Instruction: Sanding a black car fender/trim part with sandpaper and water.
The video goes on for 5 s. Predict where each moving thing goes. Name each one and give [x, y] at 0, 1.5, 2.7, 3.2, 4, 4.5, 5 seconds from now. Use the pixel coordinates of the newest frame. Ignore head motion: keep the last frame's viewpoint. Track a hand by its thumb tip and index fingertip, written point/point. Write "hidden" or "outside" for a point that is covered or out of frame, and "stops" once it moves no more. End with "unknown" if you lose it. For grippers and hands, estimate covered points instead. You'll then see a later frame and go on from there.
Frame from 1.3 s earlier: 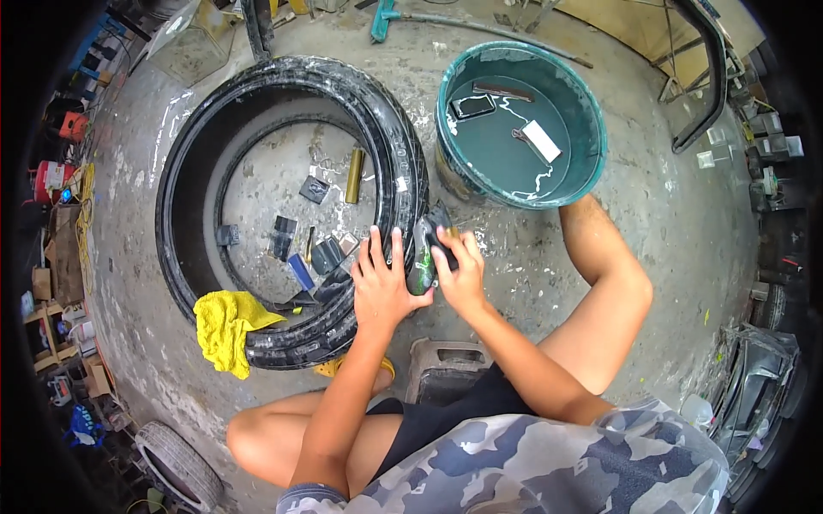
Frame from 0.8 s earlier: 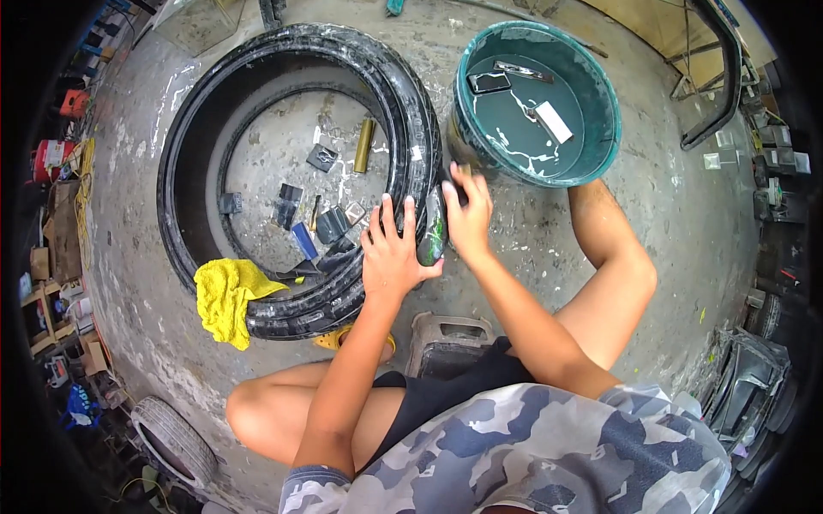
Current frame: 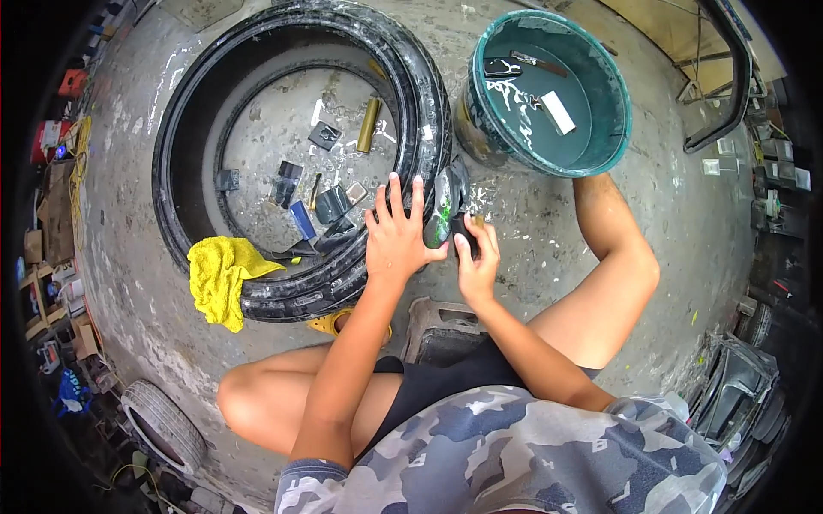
black sandpaper wrapped around a brass-colored tube: [464, 235] [468, 169] [464, 210] [474, 173] [463, 214] [463, 188] [468, 191]
left hand: [441, 244]/[414, 176] [441, 242]/[415, 171] [449, 239]/[423, 169] [454, 235]/[428, 165] [460, 229]/[429, 163] [445, 181]/[408, 157] [447, 176]/[413, 150]
right hand: [459, 227]/[465, 207] [459, 185]/[462, 163] [461, 207]/[449, 189] [465, 187]/[455, 167] [467, 221]/[453, 204] [458, 199]/[449, 181] [457, 186]/[457, 167]

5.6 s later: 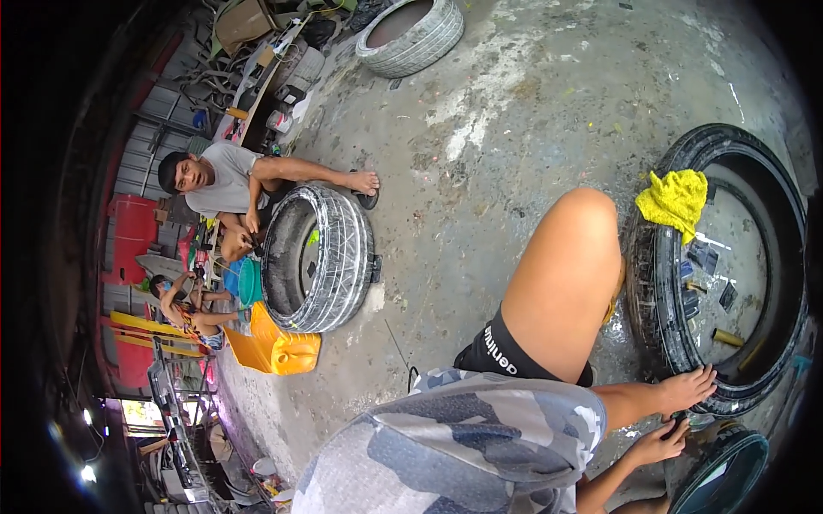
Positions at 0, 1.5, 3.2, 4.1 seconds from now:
black sandpaper wrapped around a brass-colored tube: [674, 425] [699, 422] [668, 429] [670, 422]
right hand: [683, 419]/[697, 417] [690, 417]/[704, 410] [662, 436]/[704, 414] [662, 429]/[701, 413]

